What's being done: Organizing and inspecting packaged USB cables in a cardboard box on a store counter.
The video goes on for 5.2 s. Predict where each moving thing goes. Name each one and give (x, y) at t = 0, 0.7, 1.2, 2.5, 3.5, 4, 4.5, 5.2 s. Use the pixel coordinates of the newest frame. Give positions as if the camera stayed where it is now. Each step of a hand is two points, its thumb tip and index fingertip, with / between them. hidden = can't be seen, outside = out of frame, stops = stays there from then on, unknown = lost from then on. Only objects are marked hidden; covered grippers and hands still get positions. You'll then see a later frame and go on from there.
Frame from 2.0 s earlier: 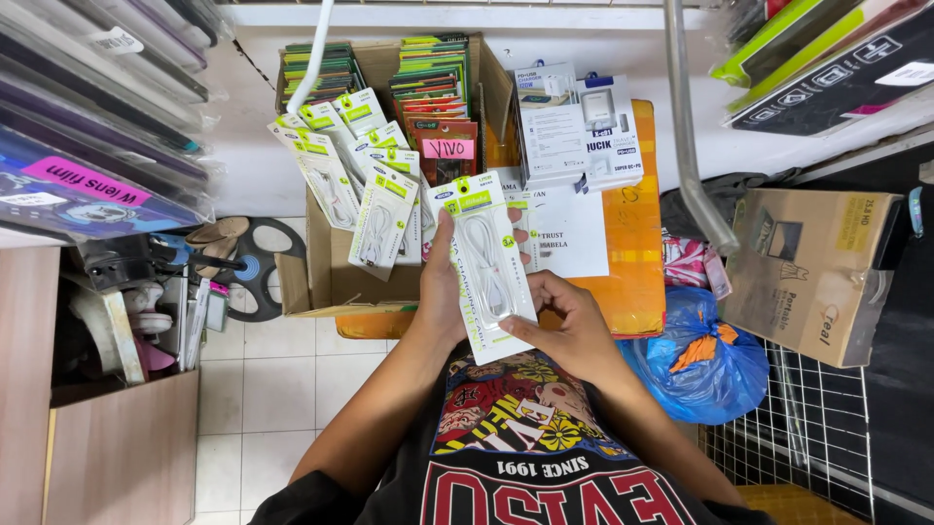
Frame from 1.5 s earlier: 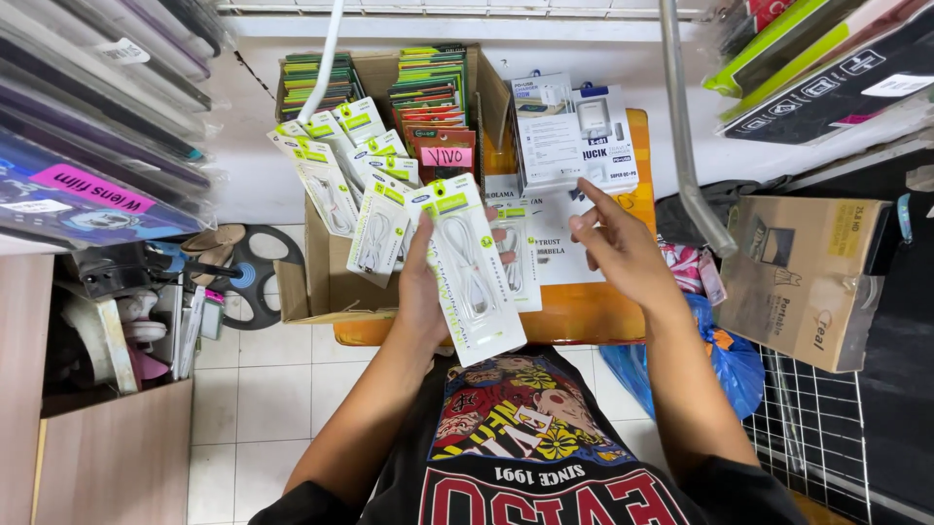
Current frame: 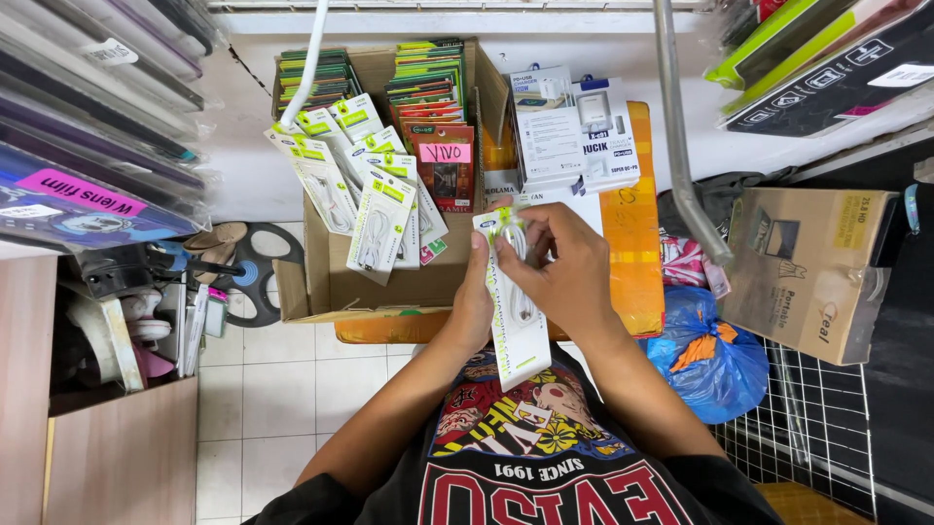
white and green USB cable package: (512, 298) (475, 299) (491, 290) (521, 300) (530, 308) (526, 309) (518, 297) (498, 281)
coiled white USB cable: (517, 284) (475, 275) (491, 253) (522, 209) (555, 213) (607, 192) (562, 237) (528, 223)
left hand: (474, 231)/(511, 198) (418, 230)/(464, 201) (441, 225)/(478, 189) (500, 240)/(539, 238) (543, 254)/(553, 239) (542, 271)/(557, 259) (548, 273)/(549, 251) (524, 262)/(509, 224)
right hand: (500, 243)/(522, 217) (470, 190)/(467, 169) (474, 271)/(519, 268) (511, 215)/(544, 221) (565, 176)/(572, 131) (657, 134)/(628, 94) (630, 195)/(566, 155) (525, 251)/(535, 223)

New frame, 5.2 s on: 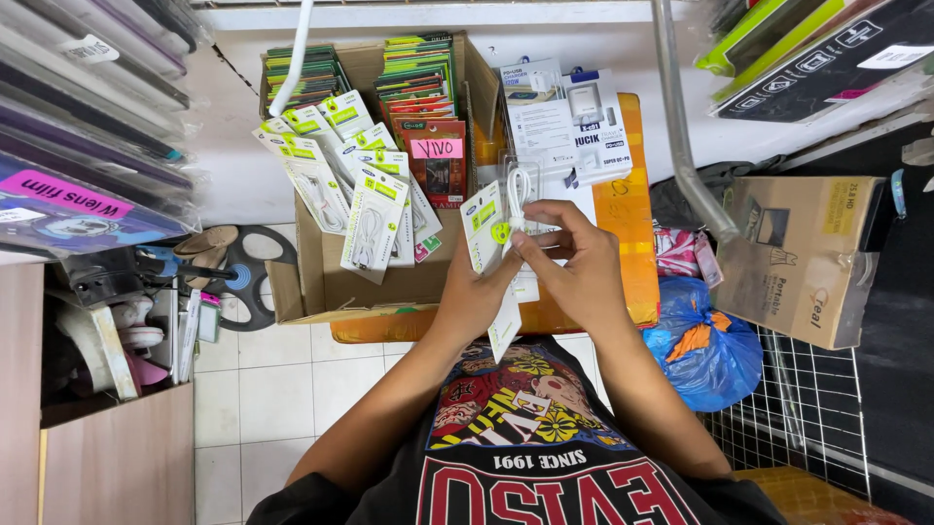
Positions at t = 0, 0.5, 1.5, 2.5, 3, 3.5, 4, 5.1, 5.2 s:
white and green USB cable package: (492, 271) (499, 270) (495, 242) (549, 238) (552, 249) (585, 249) (563, 244) (559, 248) (564, 236)
coiled white USB cable: (521, 211) (527, 226) (549, 248) (522, 269) (534, 279) (578, 270) (555, 257) hidden hidden
left hand: (518, 251)/(502, 214) (508, 241)/(513, 231) (477, 222)/(477, 209) (482, 208)/(509, 200) (534, 235)/(527, 222) (507, 226)/(484, 191) (437, 219)/(437, 205) (397, 240)/(342, 201) (400, 247)/(345, 207)
right hand: (518, 239)/(527, 211) (531, 248)/(535, 217) (556, 263)/(555, 243) (546, 299)/(540, 268) (555, 281)/(574, 244) (575, 279)/(583, 259) (550, 263)/(569, 252) (544, 261)/(549, 243) (546, 266)/(553, 249)

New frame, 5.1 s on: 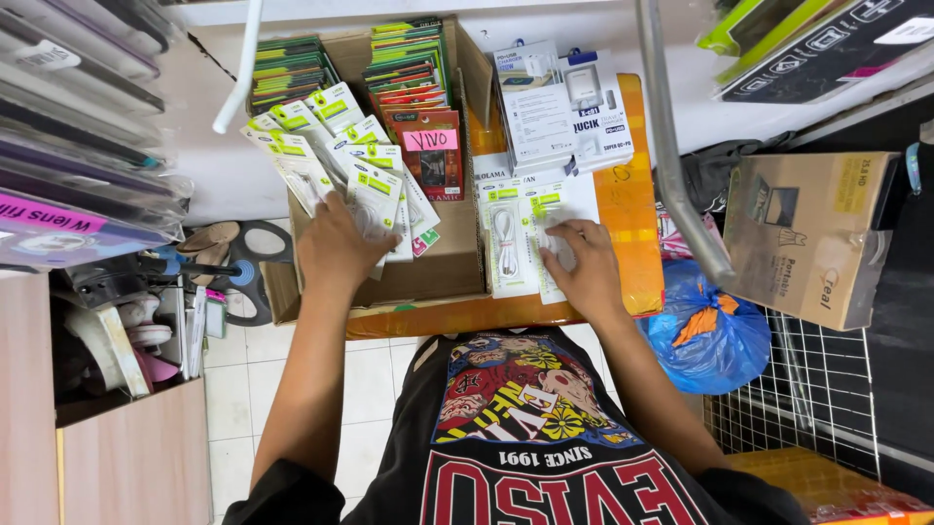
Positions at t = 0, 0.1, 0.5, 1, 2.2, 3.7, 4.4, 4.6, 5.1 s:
white and green USB cable package: (372, 209) (374, 205) (379, 214) (474, 216) (490, 254) (515, 283) (502, 273) (483, 245) (487, 267)
coiled white USB cable: hidden hidden hidden hidden hidden (560, 236) (532, 210) (512, 212) (516, 211)
left hand: (394, 236)/(338, 198) (399, 242)/(341, 203) (419, 224)/(345, 191) (505, 238)/(477, 204) (459, 188)/(504, 172) (492, 215)/(558, 231) (528, 251)/(531, 230) (524, 240)/(503, 197) (514, 249)/(512, 227)
right hand: (545, 252)/(550, 233) (547, 257)/(554, 239) (553, 259)/(559, 242) (506, 290)/(512, 265) (514, 329)/(504, 309) (575, 235)/(579, 190) (550, 236)/(555, 170) (526, 245)/(539, 194) (542, 232)/(553, 211)

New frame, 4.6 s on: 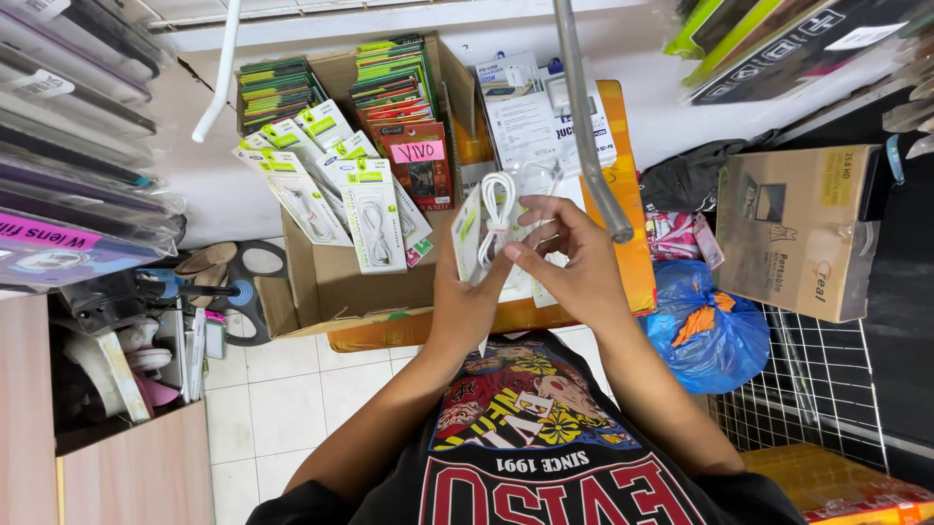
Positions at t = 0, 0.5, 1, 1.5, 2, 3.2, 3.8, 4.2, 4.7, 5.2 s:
white and green USB cable package: (468, 255) (475, 276) (473, 276) (492, 269) (491, 267) (502, 255) (564, 255) (518, 238) stops
coiled white USB cable: (496, 222) (501, 221) (531, 233) (514, 243) (512, 248) (504, 259) (563, 252) (521, 238) (519, 236) (512, 235)
left hand: (509, 248)/(487, 208) (502, 257)/(499, 236) (504, 257)/(500, 234) (500, 253)/(499, 230) (486, 250)/(491, 229) (506, 236)/(501, 220) (393, 202)/(391, 176) (437, 220)/(426, 206) (430, 219)/(418, 207) (430, 222)/(416, 213)
right hand: (511, 253)/(522, 203) (526, 239)/(536, 219) (534, 237)/(535, 234) (517, 250)/(518, 244) (523, 263)/(534, 253) (547, 271)/(546, 254) (565, 268)/(582, 244) (526, 245)/(549, 216) (520, 268)/(547, 218) (519, 298)/(534, 247)

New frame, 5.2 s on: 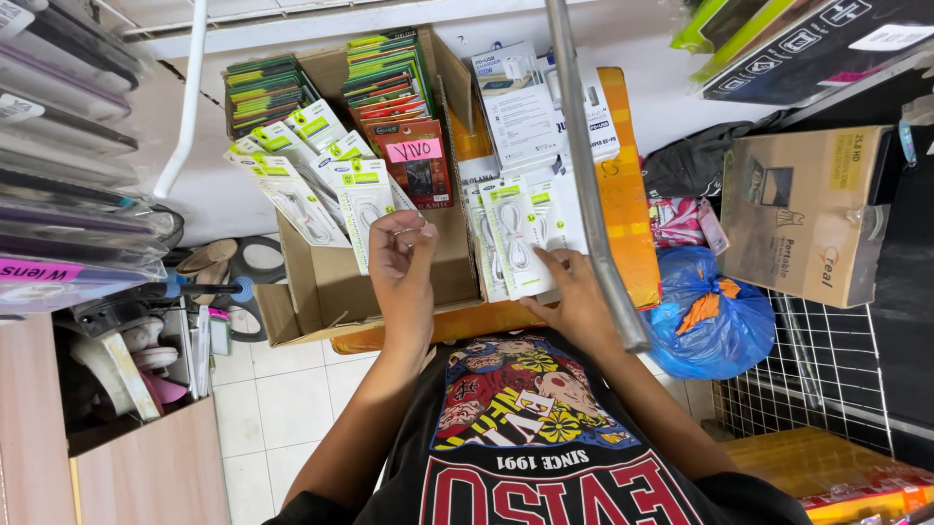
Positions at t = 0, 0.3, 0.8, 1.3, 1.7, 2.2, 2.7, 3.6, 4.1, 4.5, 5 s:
white and green USB cable package: (546, 226) (546, 226) (546, 226) (546, 226) (547, 245) (542, 247) (548, 247) (545, 244) (543, 234) stops
white and green USB cable package: (365, 209) (365, 209) (365, 209) (365, 209) (365, 209) (365, 209) (365, 209) (365, 209) (365, 209) (371, 242) (308, 243)
coiled white USB cable: (514, 238) (498, 239) stops
left hand: (429, 230)/(415, 220) (431, 231)/(417, 222) (409, 233)/(394, 223) (419, 234)/(406, 225) (419, 234)/(407, 225) (419, 239)/(407, 229) (413, 239)/(403, 229) (402, 240)/(394, 233) (369, 214)/(350, 182) (365, 191)/(370, 174) (337, 216)/(337, 194)
right hand: (522, 302)/(537, 249) (513, 302)/(517, 251) (530, 286)/(542, 249) (531, 280)/(534, 252) (547, 267)/(554, 258) (554, 249)/(561, 254) (557, 315)/(579, 256) (532, 255)/(525, 228) (532, 258)/(512, 239) (557, 274)/(548, 252) (506, 259)/(509, 226)

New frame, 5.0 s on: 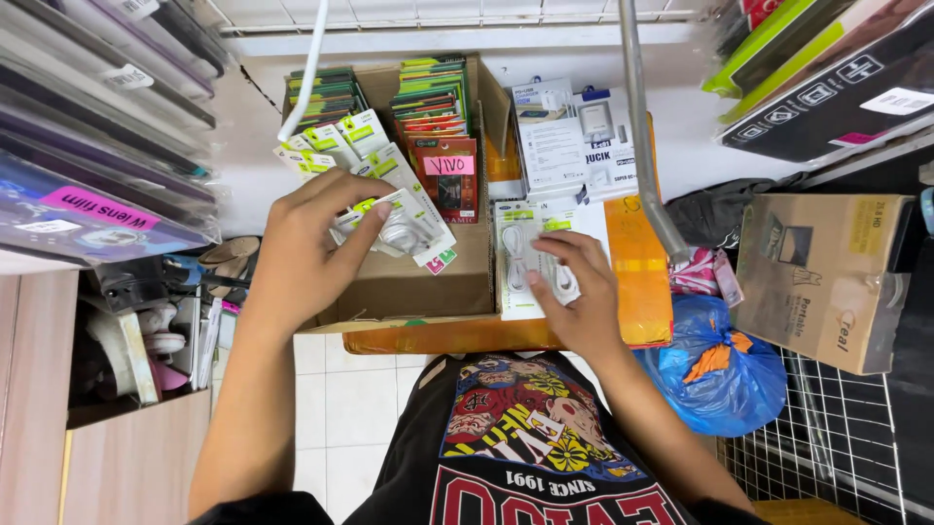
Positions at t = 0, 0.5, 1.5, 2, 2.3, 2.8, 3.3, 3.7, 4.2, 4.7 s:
white and green USB cable package: (391, 225) (454, 270) (399, 319) (435, 331) (524, 340) (585, 351) (626, 327) (612, 367) (609, 364) (616, 368)
coiled white USB cable: hidden (476, 279) (438, 310) (469, 310) (530, 300) (561, 262) (616, 262) (649, 265) (667, 288) (607, 353)
left hand: (385, 215)/(387, 195) (399, 198)/(479, 172) (387, 242)/(469, 260) (405, 260)/(490, 255) (468, 273)/(520, 228) (526, 284)/(565, 264) (611, 319)/(595, 267) (614, 352)/(626, 277) (583, 294)/(599, 274) (564, 289)/(579, 266)
right hand: (530, 275)/(537, 245) (489, 332)/(495, 304) (442, 354)/(452, 346) (462, 341)/(490, 319) (525, 321)/(548, 301) (557, 288)/(583, 273) (599, 255)/(604, 257) (660, 248)/(648, 246) (693, 256)/(684, 244) (605, 335)/(607, 294)

